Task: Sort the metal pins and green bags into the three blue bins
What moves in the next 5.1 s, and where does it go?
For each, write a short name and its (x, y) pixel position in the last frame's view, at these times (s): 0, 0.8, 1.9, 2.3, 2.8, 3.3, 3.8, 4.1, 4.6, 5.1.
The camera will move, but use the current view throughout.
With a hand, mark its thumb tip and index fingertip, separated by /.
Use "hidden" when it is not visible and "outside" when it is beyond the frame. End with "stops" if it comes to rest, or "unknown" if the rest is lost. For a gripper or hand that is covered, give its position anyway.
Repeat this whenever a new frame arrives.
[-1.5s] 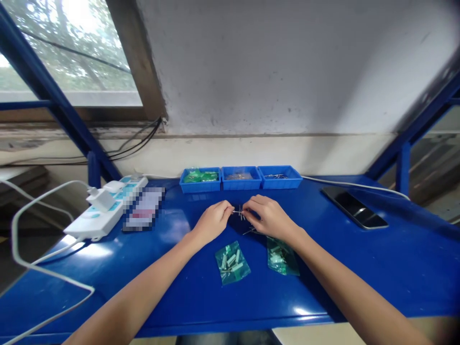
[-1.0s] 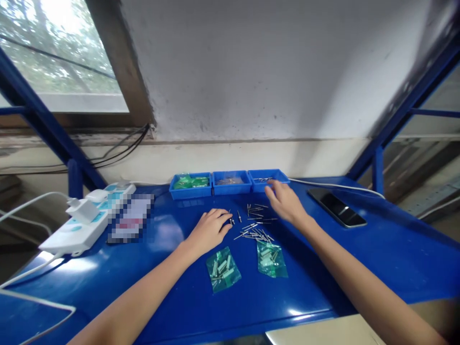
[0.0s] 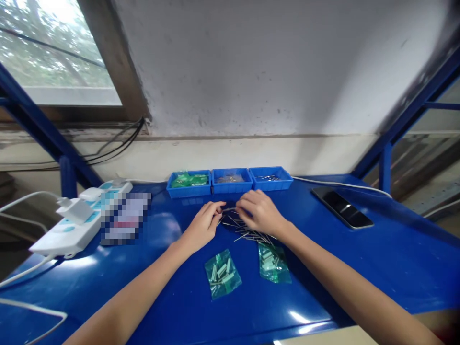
green bag of parts: (223, 274) (223, 274) (223, 274) (223, 274) (223, 274) (223, 274) (223, 274) (223, 274) (215, 227) (223, 215)
left hand: (220, 213)/(226, 206) (223, 211)/(224, 217) (213, 212)/(212, 214) (228, 214)/(228, 215) (225, 224)/(227, 227) (229, 218)/(235, 210) (227, 215)/(226, 219) (237, 243)/(237, 229) (227, 229)/(216, 233) (219, 215)/(230, 222)
right hand: (241, 205)/(240, 206) (233, 217)/(232, 215) (256, 192)/(259, 184) (241, 200)/(241, 200) (246, 210)/(245, 204) (260, 186)/(262, 184) (234, 218)/(234, 217) (266, 180)/(270, 174) (231, 211)/(223, 222) (234, 223)/(227, 225)

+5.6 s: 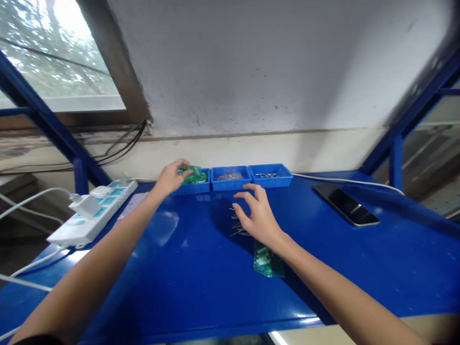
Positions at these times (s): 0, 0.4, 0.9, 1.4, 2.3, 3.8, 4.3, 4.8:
green bag of parts: (190, 172) (200, 177) hidden hidden hidden hidden hidden hidden
green bag of parts: (268, 261) (268, 261) (270, 263) (232, 206) (190, 176) hidden hidden hidden
left hand: (192, 170)/(190, 166) (207, 179)/(202, 178) (271, 276)/(265, 272) (230, 218)/(231, 217) (182, 180)/(186, 172) (223, 215)/(223, 220) (220, 208)/(221, 212) (214, 216)/(215, 220)
right hand: (236, 204)/(234, 198) (244, 197)/(244, 187) (246, 193)/(247, 189) (237, 196)/(238, 193) (241, 206)/(239, 202) (246, 203)/(245, 198) (234, 211)/(234, 212) (249, 202)/(250, 198)

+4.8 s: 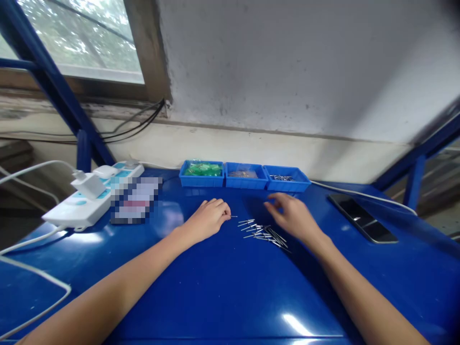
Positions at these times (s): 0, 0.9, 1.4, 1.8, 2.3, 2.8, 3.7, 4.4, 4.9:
left hand: (229, 214)/(229, 218) (242, 218)/(240, 221) (241, 212)/(239, 218) (240, 211)/(239, 216) (245, 218)/(245, 213) (240, 213)/(241, 219) (241, 213)/(240, 220) (240, 218)/(244, 224) (245, 217)/(252, 225)
right hand: (268, 204)/(268, 200) (263, 206)/(263, 202) (270, 200)/(268, 202) (263, 206)/(262, 202) (285, 188)/(282, 186) (250, 217)/(251, 219) (255, 210)/(253, 213) (320, 195)/(323, 190) (263, 226)/(257, 224)

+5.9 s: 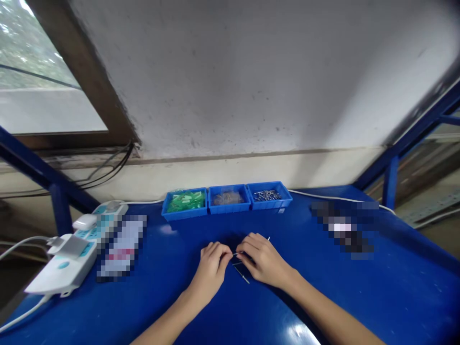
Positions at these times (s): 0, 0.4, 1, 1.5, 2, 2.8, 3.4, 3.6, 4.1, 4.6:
left hand: (229, 251)/(230, 259) (235, 285)/(241, 284) (227, 260)/(228, 266) (230, 264)/(232, 253) (225, 258)/(227, 266) (242, 262)/(243, 262) (246, 272)/(245, 263) (247, 282)/(249, 285) (241, 273)/(243, 276) (263, 247)/(258, 243)
right hand: (239, 255)/(236, 254) (283, 200)/(279, 196) (238, 263)/(234, 250) (248, 239)/(245, 239) (236, 234)/(237, 229) (286, 186)/(286, 182) (269, 220)/(267, 220) (276, 200)/(278, 197) (253, 280)/(249, 279) (286, 195)/(285, 190)

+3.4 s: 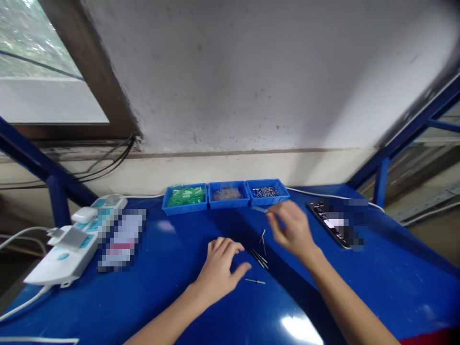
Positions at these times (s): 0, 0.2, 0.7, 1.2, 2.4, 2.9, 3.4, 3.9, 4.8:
left hand: (246, 262)/(244, 254) (246, 271)/(248, 274) (241, 263)/(242, 266) (261, 239)/(257, 236) (249, 252)/(251, 254) (238, 237)/(235, 236) (237, 240)/(240, 232) (248, 247)/(249, 242) (265, 248)/(266, 247)
right hand: (269, 212)/(266, 213) (275, 195)/(277, 192) (252, 269)/(248, 269) (285, 189)/(284, 185) (282, 195)/(283, 190) (256, 232)/(255, 233) (248, 239)/(244, 233) (296, 203)/(294, 198) (313, 196)/(310, 191)

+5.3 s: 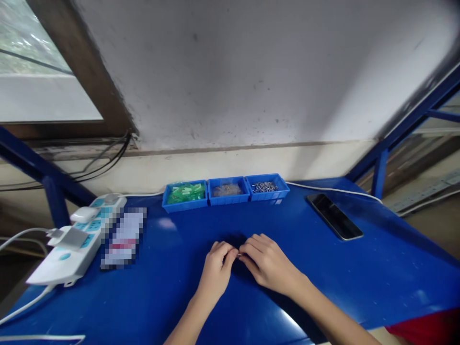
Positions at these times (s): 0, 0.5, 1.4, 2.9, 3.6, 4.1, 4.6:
blue plastic bin: (229, 191) (229, 191) (223, 234) (211, 229) (187, 238) (169, 241) (230, 193)
blue plastic bin: (267, 187) (267, 187) (276, 209) (255, 229) (248, 212) (246, 226) (289, 201)
clear plastic bags of parts: (227, 190) (227, 190) (221, 234) (223, 244) (206, 263) stops
pile of metal pins: (264, 187) (264, 187) (273, 210) (243, 246) (250, 260) stops
left hand: (234, 248)/(235, 262) (235, 238)/(238, 236) (223, 260)/(220, 261) (208, 258)/(200, 233) (174, 274)/(161, 246) (159, 277)/(140, 255) (217, 193)/(214, 182)
right hand: (244, 258)/(241, 259) (288, 188)/(294, 177) (292, 217)/(291, 219) (257, 253)/(282, 229) (265, 230)/(267, 207) (264, 227)/(262, 214) (309, 203)/(314, 195)

